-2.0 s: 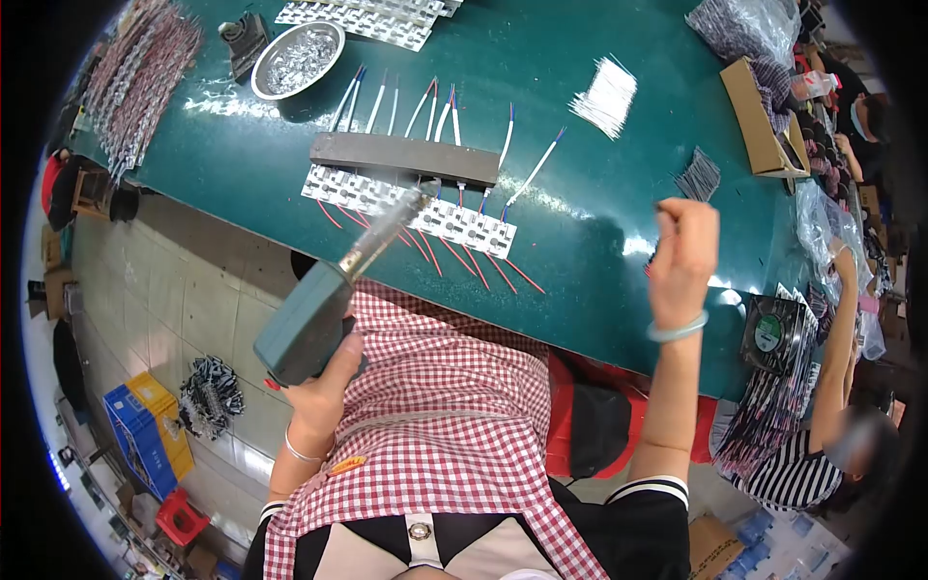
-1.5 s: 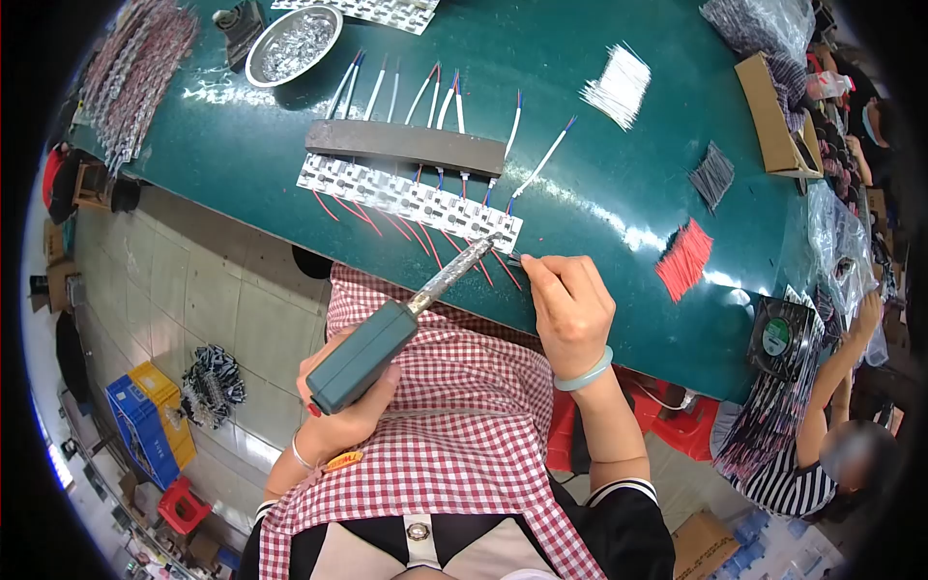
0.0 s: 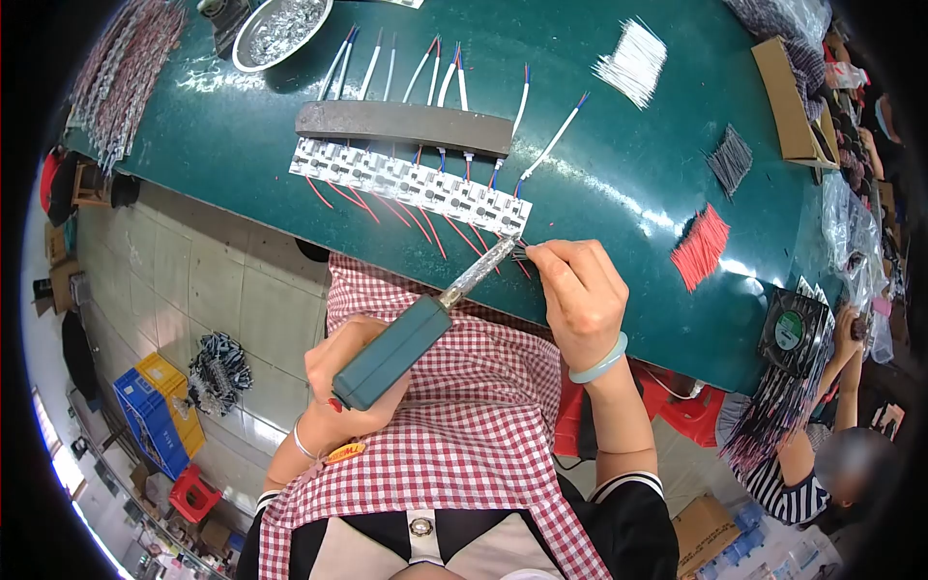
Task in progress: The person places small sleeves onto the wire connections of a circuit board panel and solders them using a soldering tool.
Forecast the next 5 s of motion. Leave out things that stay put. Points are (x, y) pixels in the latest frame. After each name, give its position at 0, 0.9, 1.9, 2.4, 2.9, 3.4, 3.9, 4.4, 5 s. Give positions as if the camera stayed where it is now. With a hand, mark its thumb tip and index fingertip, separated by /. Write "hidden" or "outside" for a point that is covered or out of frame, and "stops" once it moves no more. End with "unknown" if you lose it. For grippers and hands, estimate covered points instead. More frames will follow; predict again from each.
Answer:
green soldering gun: (410, 332) (403, 336) (321, 288) (413, 324) (401, 335) (121, 283) (355, 306) (410, 327) (414, 323)
left hand: (399, 364)/(392, 341) (397, 359)/(395, 336) (359, 360)/(351, 301) (404, 361)/(402, 334) (396, 364)/(392, 333) (198, 233)/(164, 211) (365, 330)/(355, 301) (404, 346)/(401, 325) (401, 346)/(391, 331)

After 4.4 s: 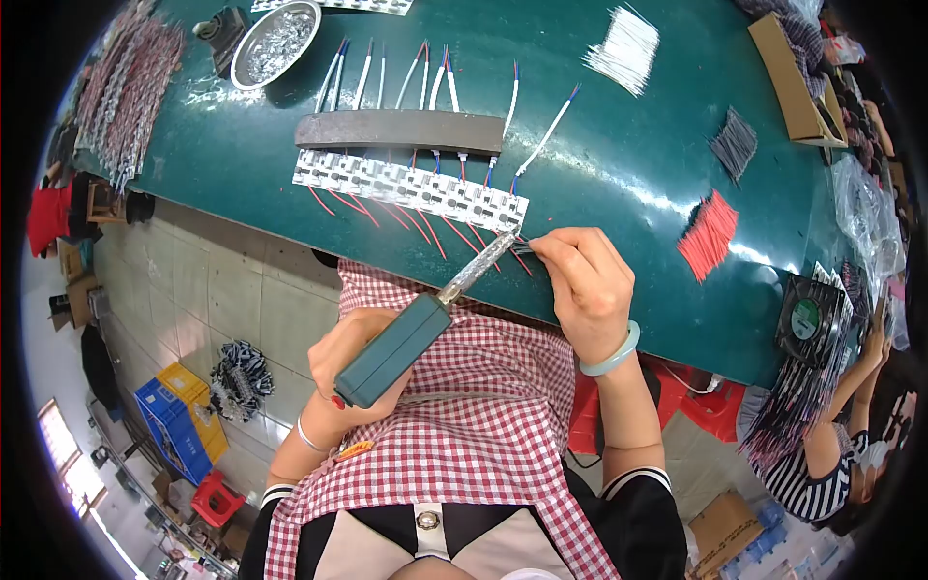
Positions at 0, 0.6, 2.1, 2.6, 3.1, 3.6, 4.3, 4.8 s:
green soldering gun: (412, 329) (417, 325) (390, 333) (373, 331) (385, 326) (397, 323) (356, 326) (357, 323)
small bunch of short black wires: (522, 246) (521, 243) (519, 245) (500, 254) (491, 239) (492, 238) (507, 258) (464, 233)
left hand: (407, 348)/(402, 328) (405, 348)/(394, 334) (394, 355)/(389, 334) (382, 353)/(371, 329) (386, 345)/(376, 324) (388, 346)/(377, 330) (362, 347)/(352, 326) (360, 345)/(348, 320)
right hand: (547, 254)/(542, 244) (547, 253)/(538, 240) (547, 254)/(540, 243) (522, 266)/(516, 252) (508, 253)/(501, 239) (507, 253)/(500, 239) (528, 273)/(522, 258) (484, 248)/(475, 232)

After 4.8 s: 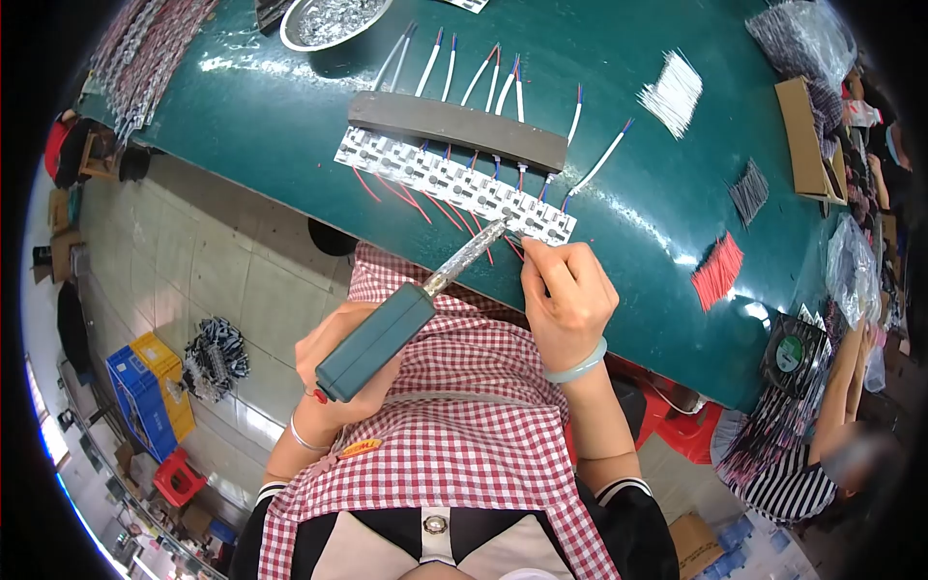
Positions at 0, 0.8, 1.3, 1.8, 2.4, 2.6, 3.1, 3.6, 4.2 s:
green soldering gun: (396, 318) (412, 318) (387, 321) (383, 313) (399, 308) (386, 319) (352, 306) (363, 302) (375, 300)
small bunch of short black wires: (516, 241) (521, 242) (532, 264) (498, 231) (497, 227) (500, 230) (511, 259) (472, 221) (473, 221)
left hand: (395, 341)/(389, 314) (401, 339)/(395, 322) (388, 340)/(383, 319) (381, 337)/(370, 312) (389, 334)/(376, 314) (383, 337)/(372, 318) (366, 336)/(353, 311) (366, 332)/(356, 308) (366, 328)/(355, 309)
right hand: (530, 258)/(530, 242) (531, 258)/(531, 243) (549, 281)/(548, 264) (513, 250)/(510, 234) (508, 247)/(506, 229) (510, 249)/(509, 229) (531, 278)/(529, 260) (490, 240)/(482, 222) (489, 241)/(481, 223)

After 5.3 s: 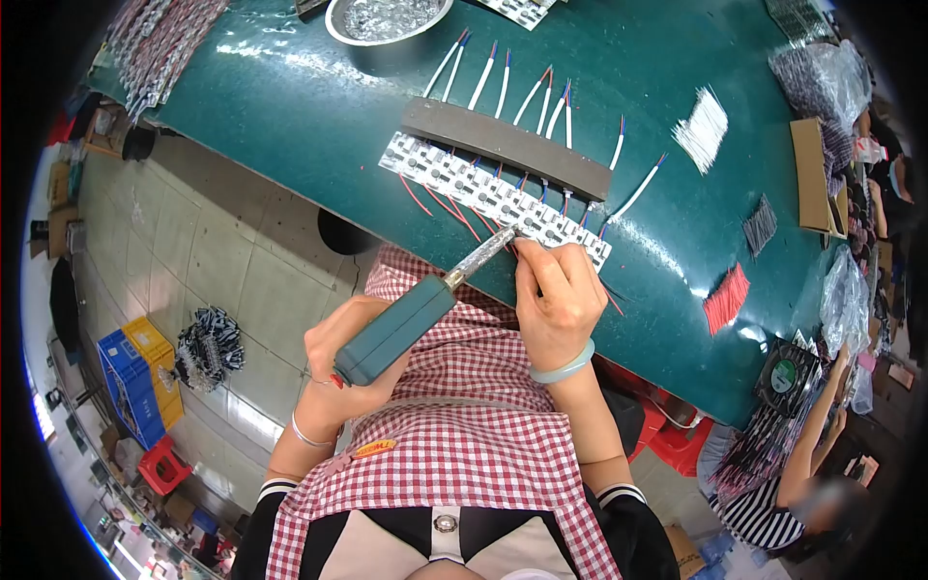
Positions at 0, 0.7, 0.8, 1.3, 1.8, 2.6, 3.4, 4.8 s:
green soldering gun: (416, 309) (400, 312) (399, 312) (412, 308) (375, 307) (376, 301) (395, 296) (365, 292)
small bunch of short black wires: (513, 239) (515, 244) (515, 246) (515, 244) (517, 246) (490, 225) (493, 225) (462, 214)
left hand: (406, 335)/(399, 312) (389, 346)/(389, 322) (390, 347)/(388, 322) (402, 332)/(397, 312) (388, 340)/(377, 315) (381, 346)/(368, 314) (382, 331)/(377, 310) (354, 333)/(346, 305)
right hand: (525, 259)/(522, 243) (526, 259)/(527, 245) (526, 261)/(527, 248) (524, 259)/(528, 247) (530, 258)/(527, 246) (503, 243)/(503, 228) (503, 242)/(500, 225) (479, 232)/(468, 219)

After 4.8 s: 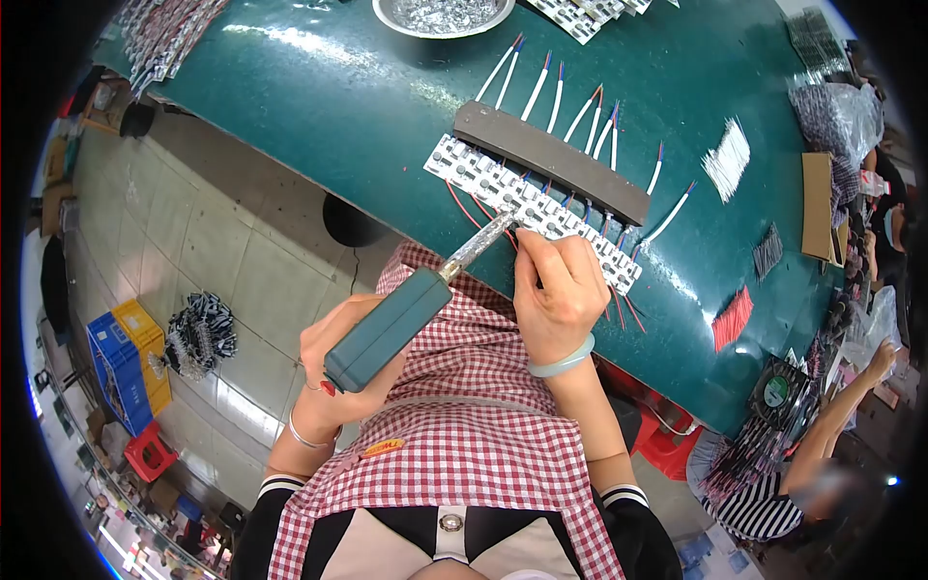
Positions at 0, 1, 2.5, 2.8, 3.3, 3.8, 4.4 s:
green soldering gun: (410, 302) (411, 305) (398, 305) (401, 304) (411, 300) (415, 301) (384, 302)

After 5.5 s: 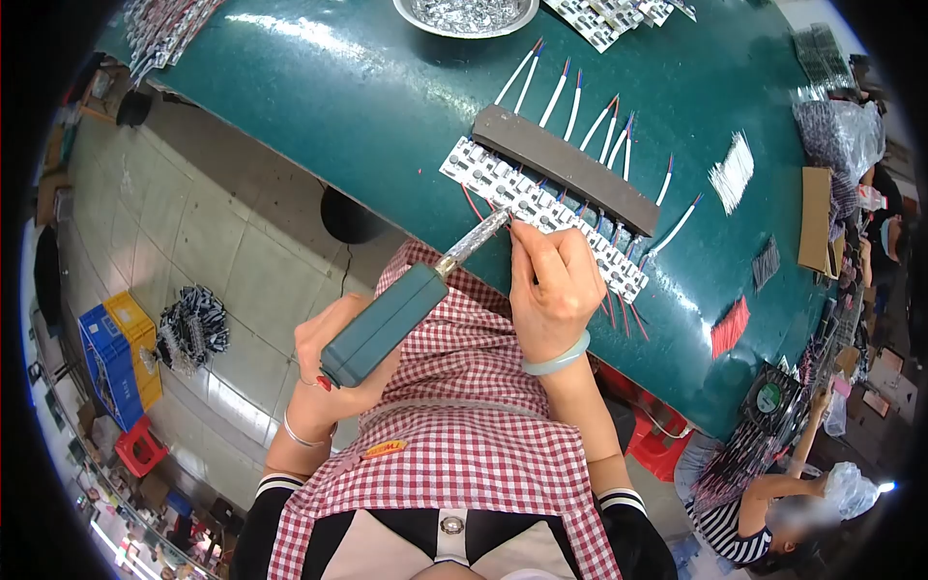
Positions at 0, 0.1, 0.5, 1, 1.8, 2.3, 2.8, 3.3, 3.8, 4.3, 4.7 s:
green soldering gun: (407, 299) (396, 303) (376, 303) (364, 290) (381, 286) (368, 293) (382, 283) (368, 289) (374, 285) stops
small bunch of short black wires: (510, 220) (511, 221) (515, 232) (485, 201) (487, 204) stops
left hand: (391, 342)/(386, 321) (391, 339)/(383, 321) (382, 341)/(372, 318) (367, 332)/(359, 308) (372, 329)/(363, 310) (369, 334)/(361, 311) (374, 324)/(366, 304) (368, 329)/(358, 311) (370, 329)/(360, 305) stops
right hand: (519, 237)/(521, 225) (518, 236)/(520, 224) (523, 250)/(527, 238) (499, 226)/(496, 206) (497, 228)/(494, 209) (497, 225)/(493, 209) (497, 224)/(496, 210) (495, 222)/(493, 211) (499, 222)/(501, 218) stops

